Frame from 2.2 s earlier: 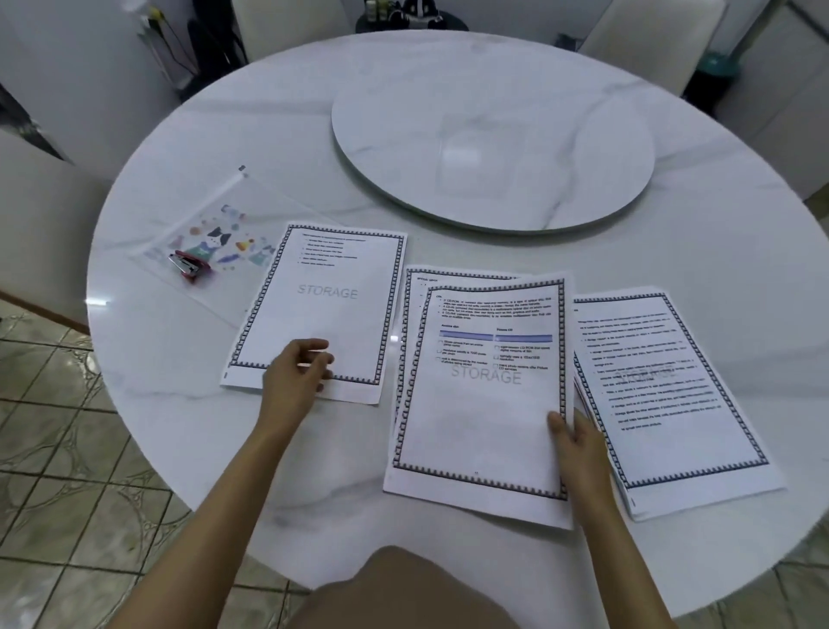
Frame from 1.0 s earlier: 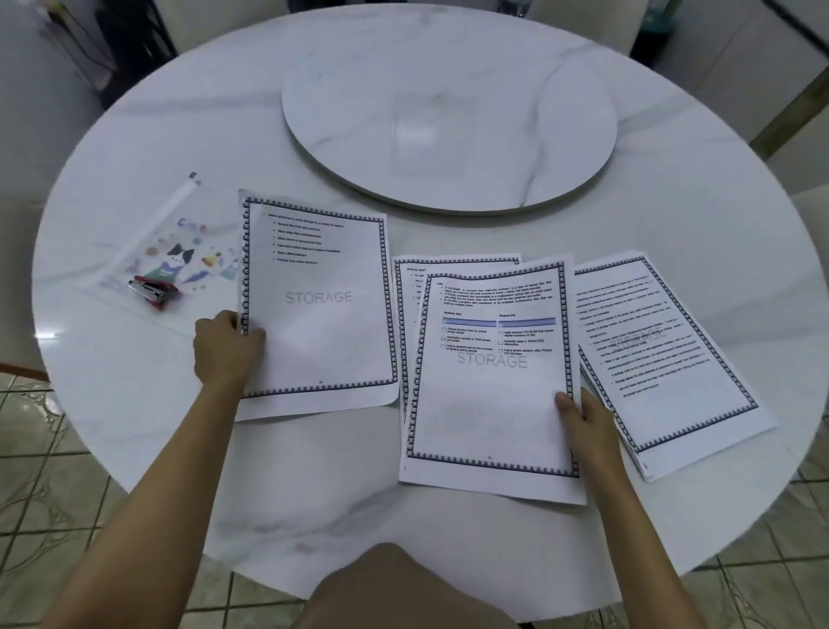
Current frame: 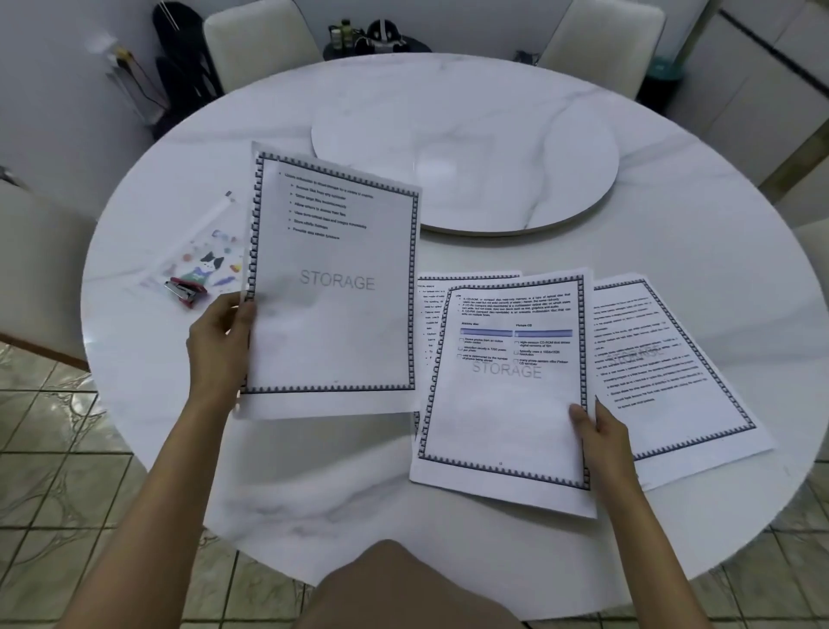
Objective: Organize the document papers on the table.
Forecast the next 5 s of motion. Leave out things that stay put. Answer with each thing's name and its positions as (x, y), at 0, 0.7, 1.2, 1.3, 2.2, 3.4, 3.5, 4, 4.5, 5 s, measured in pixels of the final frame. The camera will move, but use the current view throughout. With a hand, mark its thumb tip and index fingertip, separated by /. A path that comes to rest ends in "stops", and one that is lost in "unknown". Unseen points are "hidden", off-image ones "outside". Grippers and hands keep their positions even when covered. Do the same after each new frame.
bordered papers with short bullet list: (333, 288) (326, 361) (312, 372) stops
bordered papers with blue table: (505, 385) (625, 358) (649, 365) (645, 364) (576, 382) (577, 344) (573, 354) hidden hidden hidden
bordered papers headed Optical Discs: (433, 324) (433, 324) (433, 324) (433, 324) (490, 365) (448, 344) (460, 368) (469, 413) (515, 329) (502, 325)
left hand: (249, 301)/(259, 297) (252, 363)/(250, 360) (307, 362)/(305, 349) (353, 363)/(358, 354) (434, 361)/(436, 361) (355, 322)/(373, 320) (367, 343)/(382, 344) (407, 392)/(411, 381) (431, 354)/(432, 339) (400, 369)/(405, 367)
right hand: (573, 402)/(569, 391) (691, 387)/(685, 381) (720, 398)/(714, 385) (714, 397)/(707, 387) (646, 405)/(634, 398) (575, 366)/(558, 351) (567, 371)/(547, 357) (522, 412)/(517, 393) (558, 376)/(560, 362) (560, 367)/(553, 370)

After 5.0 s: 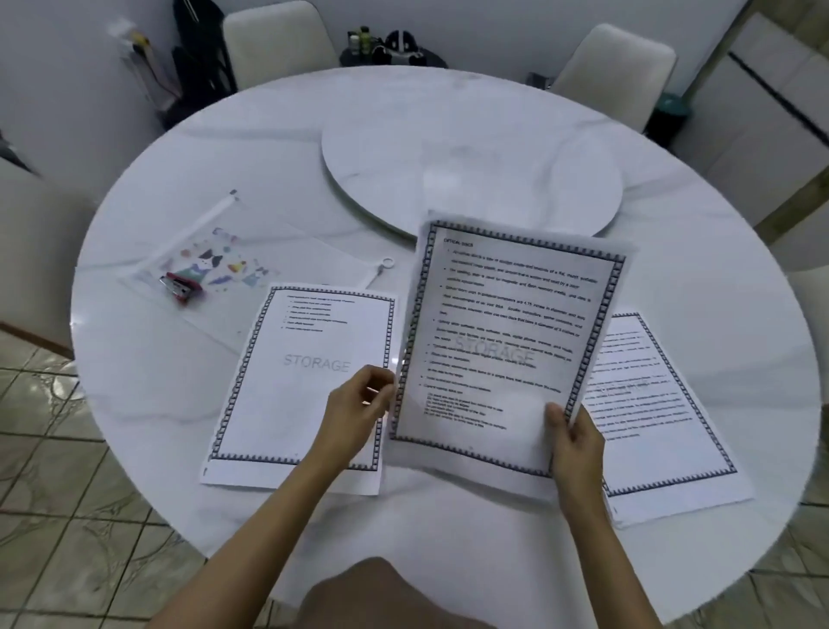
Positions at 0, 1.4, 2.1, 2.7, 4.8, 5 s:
bordered papers with short bullet list: (308, 380) (266, 271) (427, 387) (473, 316) (332, 399) (278, 374)
bordered papers headed Optical Discs: (497, 353) (458, 381) (513, 386) hidden hidden hidden
left hand: (391, 386)/(397, 386) (195, 252)/(191, 252) (362, 376)/(365, 368) (392, 331)/(380, 322) (240, 347)/(235, 343) (239, 347)/(231, 348)
right hand: (551, 398)/(544, 400) (506, 405)/(503, 400) (513, 406)/(489, 406) (520, 370)/(525, 378) (466, 358)/(466, 351) (403, 327)/(418, 322)

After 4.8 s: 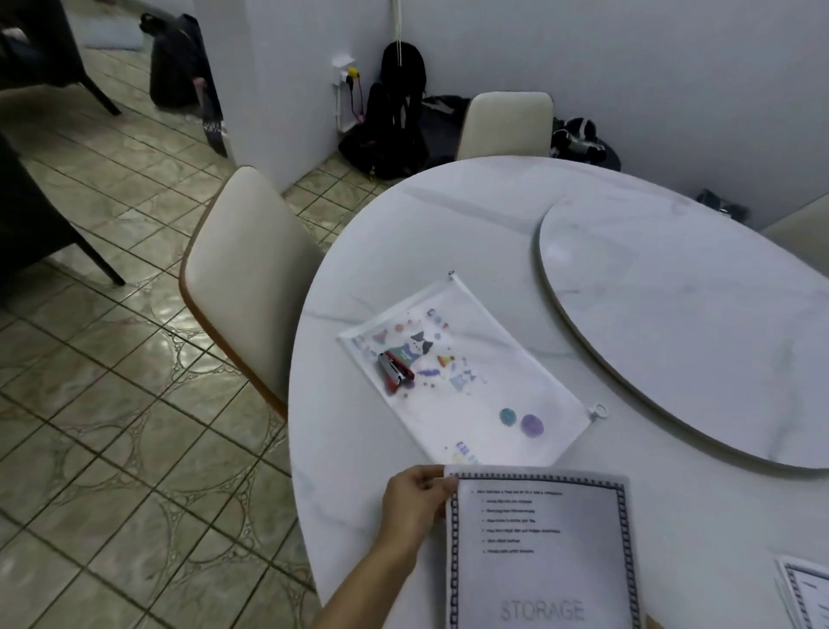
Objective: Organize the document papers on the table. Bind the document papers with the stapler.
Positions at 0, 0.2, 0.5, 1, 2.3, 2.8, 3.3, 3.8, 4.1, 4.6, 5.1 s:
bordered papers with short bullet list: (544, 590) (526, 566) (510, 568) (517, 592) outside outside outside outside outside outside outside
small red stapler: (395, 371) (395, 371) (395, 371) (410, 364) outside outside outside outside outside outside outside
left hand: (456, 479)/(453, 473) (451, 475)/(446, 477) (453, 477)/(448, 479) (452, 476)/(449, 477) outside outside outside outside outside outside outside
right hand: (695, 587)/(688, 569) (634, 521)/(645, 516) (441, 372)/(446, 358) (401, 375)/(419, 378) outside outside outside outside outside outside outside

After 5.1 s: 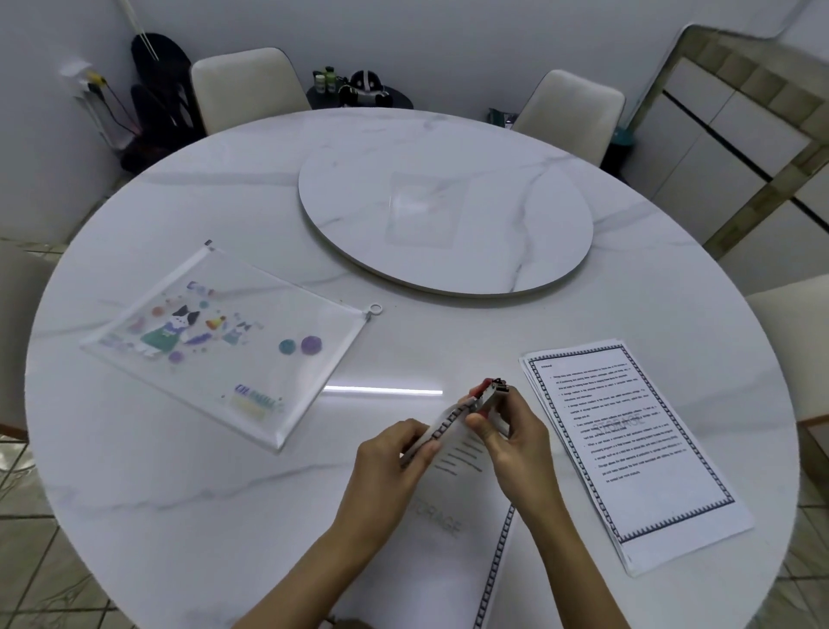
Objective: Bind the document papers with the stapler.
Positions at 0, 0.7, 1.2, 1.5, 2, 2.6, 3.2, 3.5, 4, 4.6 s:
bordered papers with short bullet list: (431, 532) (396, 525) (394, 503) (393, 487) stops
bordered papers with dense paragraphs: (626, 442) (626, 442) (626, 442) (626, 442) (626, 442) (613, 445) (614, 443) (615, 452) (625, 403) (652, 375)
small red stapler: (487, 396) (529, 436) (520, 489) stops
left hand: (442, 437)/(443, 447) (319, 457)/(325, 438) (364, 497)/(353, 486) (358, 496)/(350, 465) (487, 483)/(491, 445) (586, 452)/(569, 418) (616, 452)/(564, 435) (599, 459)/(575, 447) (631, 417)/(612, 401) (630, 413)/(629, 409)
right hand: (461, 416)/(465, 399) (496, 442)/(512, 424) (510, 495)/(522, 473) (515, 481)/(530, 458) (618, 461)/(618, 440) (666, 430)/(675, 410) (660, 414)/(664, 410) (664, 417)/(657, 413) (680, 376)/(670, 368) (721, 374)/(713, 370)

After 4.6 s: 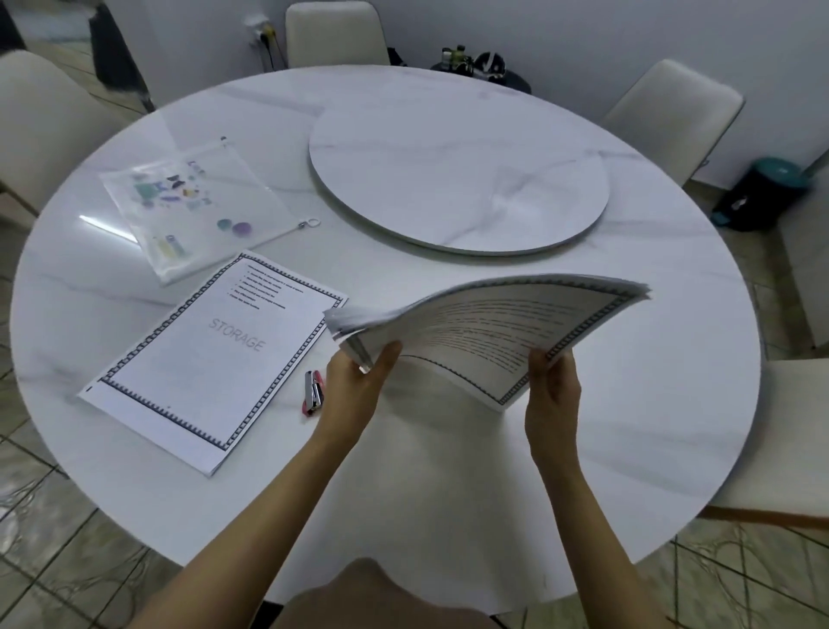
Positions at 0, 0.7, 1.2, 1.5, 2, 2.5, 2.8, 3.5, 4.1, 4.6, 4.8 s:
bordered papers with dense paragraphs: (473, 331) (469, 331) (442, 398) (437, 438) (451, 460) (444, 454) (451, 454) (446, 459) (440, 458) (437, 445) (437, 440)
small red stapler: (313, 393) (313, 393) (313, 393) (313, 393) (313, 393) (313, 393) (313, 391) (375, 338) (435, 370) (439, 333) (435, 315)
left hand: (397, 338)/(392, 330) (390, 346)/(392, 329) (359, 322)/(366, 330) (365, 331)/(369, 338) (385, 401)/(392, 387) (387, 399)/(394, 388) (377, 398)/(375, 380) (389, 394)/(389, 384) (386, 333)/(387, 333) (397, 324)/(396, 323) (397, 325)/(398, 318)
right hand: (535, 349)/(525, 340) (536, 358)/(520, 367) (512, 385)/(500, 397) (495, 414)/(500, 445) (519, 441)/(531, 429) (388, 342)/(390, 334) (311, 368)/(328, 368) (376, 332)/(365, 331) (441, 362)/(425, 366) (415, 347)/(432, 326) (417, 339)/(426, 300)

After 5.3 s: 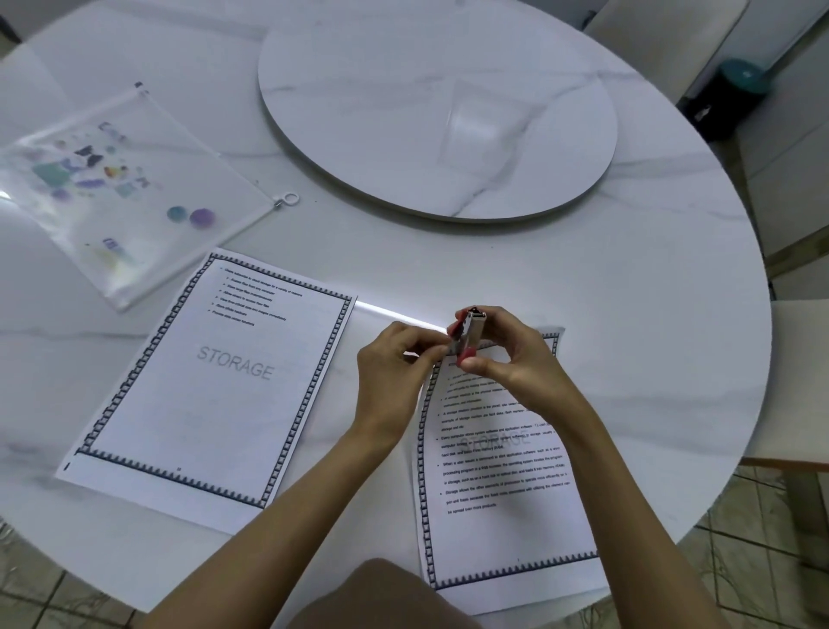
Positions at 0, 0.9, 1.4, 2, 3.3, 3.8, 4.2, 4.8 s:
bordered papers with dense paragraphs: (503, 457) (493, 466) (492, 478) (493, 479) (499, 483) (495, 482) (491, 496) (480, 491)
small red stapler: (469, 335) (477, 330) (469, 335) (481, 340) (493, 347) (484, 352) (483, 346) (556, 396)
left hand: (447, 347)/(452, 337) (450, 364)/(445, 366) (452, 369)/(449, 370) (450, 372)/(447, 373) (466, 377)/(463, 379) (462, 374)/(458, 380) (458, 369)/(455, 373) (416, 413)/(409, 393)
right hand: (458, 363)/(455, 317) (466, 348)/(462, 320) (456, 342)/(450, 332) (473, 357)/(465, 335) (475, 375)/(472, 343) (465, 375)/(468, 348) (465, 370)/(468, 345) (522, 404)/(540, 383)

